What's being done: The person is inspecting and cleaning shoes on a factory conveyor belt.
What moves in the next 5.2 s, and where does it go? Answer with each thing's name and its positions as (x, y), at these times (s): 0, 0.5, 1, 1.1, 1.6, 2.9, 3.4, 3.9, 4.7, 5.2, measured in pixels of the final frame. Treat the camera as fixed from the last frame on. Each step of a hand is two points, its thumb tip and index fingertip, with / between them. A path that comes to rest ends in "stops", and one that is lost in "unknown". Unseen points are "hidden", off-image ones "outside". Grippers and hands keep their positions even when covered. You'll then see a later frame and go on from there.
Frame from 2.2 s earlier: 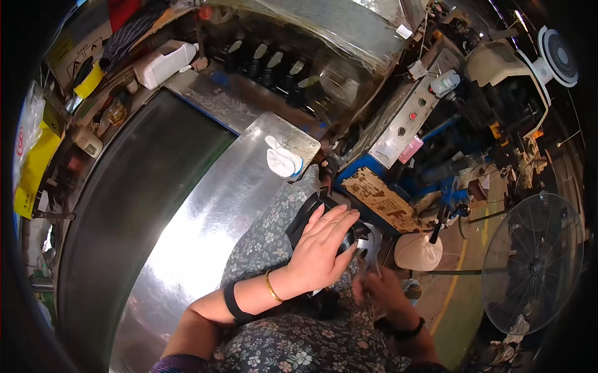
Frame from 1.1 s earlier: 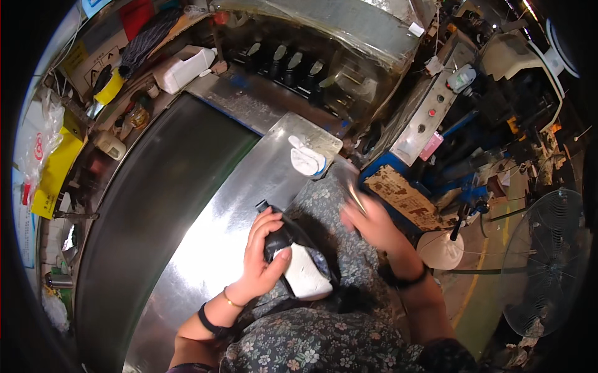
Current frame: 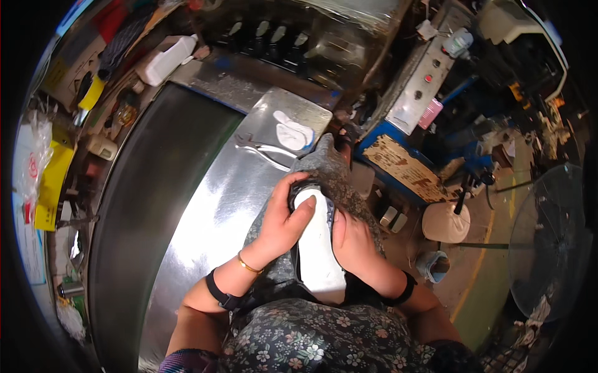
black ankle boot on a last: (318, 242) (312, 239) (308, 233) (311, 233) (327, 240) (308, 240) (302, 239) (248, 262) (277, 62) (277, 64)
left hand: (312, 201)/(306, 176) (279, 203)/(292, 179) (293, 244)/(276, 215) (284, 232)/(281, 207) (335, 182)/(336, 171) (308, 180)/(319, 170) (305, 179)/(314, 171) (211, 223)/(216, 207) (256, 76)/(247, 59) (198, 211)/(189, 199)
right hand: (331, 217)/(331, 203) (324, 245)/(335, 206) (318, 246)/(335, 210) (319, 243)/(336, 208) (364, 167)/(337, 154) (316, 186)/(306, 169) (316, 197)/(316, 169) (260, 227)/(253, 213) (282, 192)/(278, 179) (283, 188)/(281, 176)

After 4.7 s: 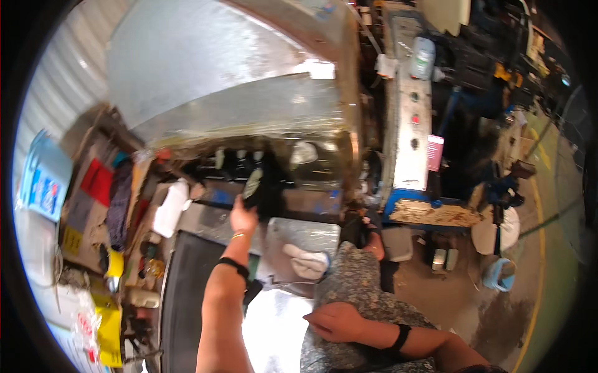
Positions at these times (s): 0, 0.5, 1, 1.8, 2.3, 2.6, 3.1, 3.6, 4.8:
left hand: (251, 210)/(234, 196) (251, 343)/(239, 335) outside outside stops
right hand: (313, 327)/(304, 320) (312, 326)/(306, 319) (316, 329)/(310, 325) (335, 322)/(332, 319) (324, 324)/(321, 315) (318, 309)/(315, 298) (330, 281)/(330, 270) (343, 301)/(335, 287) (363, 286)/(364, 281)

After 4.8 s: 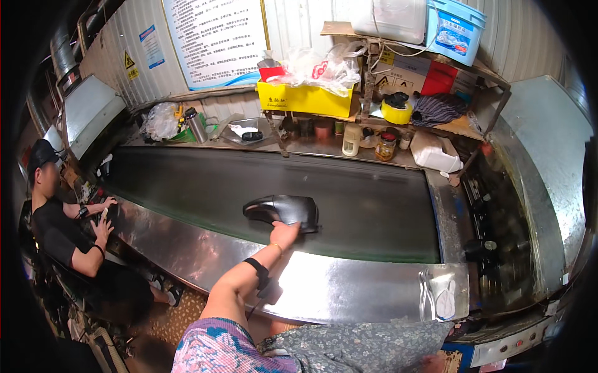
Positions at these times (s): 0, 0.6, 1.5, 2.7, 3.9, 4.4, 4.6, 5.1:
black ankle boot on a last: (284, 211) (322, 211) outside (404, 372) (392, 370) outside (393, 371) (387, 372)
left hand: (295, 226)/(278, 222) (313, 230)/(308, 226) outside/(452, 341) (424, 360)/(443, 340) (435, 353)/(442, 351) (430, 366)/(444, 356) (432, 363)/(446, 352) outside/(444, 354)
right hand: (435, 349)/(435, 348) (432, 346)/(432, 346) (422, 370)/(445, 352) (417, 370)/(424, 362) outside/(429, 366) (440, 368)/(439, 356) (435, 367)/(446, 355) outside/(433, 371)

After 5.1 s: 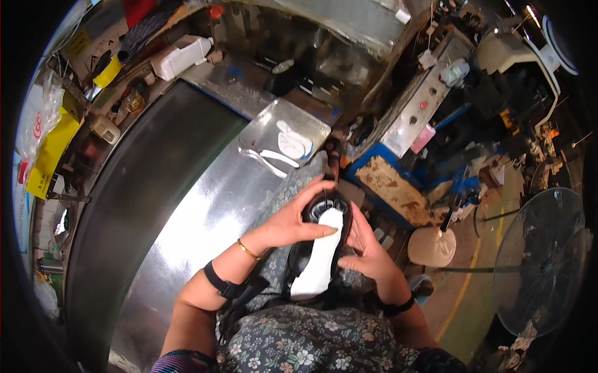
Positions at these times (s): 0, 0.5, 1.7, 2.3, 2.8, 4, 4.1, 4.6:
black ankle boot on a last: (319, 245) (314, 246) (310, 88) stops
left hand: (330, 235)/(334, 186) (332, 235)/(333, 186) (280, 174)/(275, 155) (273, 173)/(270, 154) (267, 171)/(267, 155) stops
right hand: (338, 262)/(350, 206) (317, 283)/(316, 268) (286, 127)/(288, 120) (437, 215)/(446, 207) (435, 209)/(436, 216) (440, 214)/(439, 217) stops

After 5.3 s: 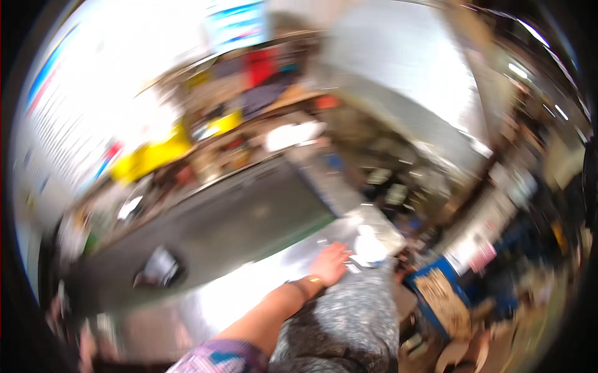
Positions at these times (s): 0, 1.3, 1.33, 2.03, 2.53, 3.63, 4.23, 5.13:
black ankle boot on a last: (159, 268) (157, 260) (161, 259) (377, 331) (378, 336) (357, 338) (348, 328) (352, 333)
left hand: (344, 267)/(350, 254) (174, 288)/(168, 290) (174, 285)/(172, 287) (347, 343)/(352, 291) (359, 334)/(374, 296) (362, 302)/(363, 286) (340, 303)/(336, 287) (377, 301)/(381, 291)
right hand: (474, 337)/(477, 338) (445, 294)/(447, 290) (447, 296)/(449, 291) (381, 323)/(396, 292) (363, 329)/(375, 306) (366, 321)/(372, 311) (346, 334)/(372, 312) (386, 298)/(374, 286)

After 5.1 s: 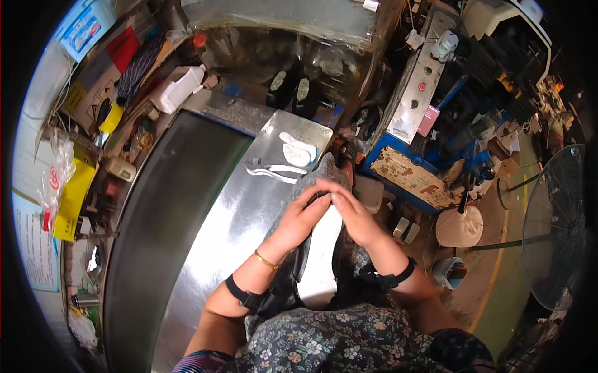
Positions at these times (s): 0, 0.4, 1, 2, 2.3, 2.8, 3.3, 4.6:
black ankle boot on a last: (320, 247) (315, 248) (255, 251) (265, 74) stops
left hand: (329, 202)/(332, 189) (321, 198)/(327, 190) (235, 210)/(241, 208) (252, 101)/(247, 93) (303, 226)/(301, 210) (325, 254)/(320, 237) (318, 244)/(318, 230) (260, 248)/(248, 233)
right hand: (338, 195)/(321, 186) (335, 203)/(321, 186) (274, 231)/(268, 214) (289, 198)/(285, 189) (280, 223)/(277, 213) (288, 259)/(279, 239) (306, 258)/(294, 232) (299, 243)/(293, 233)

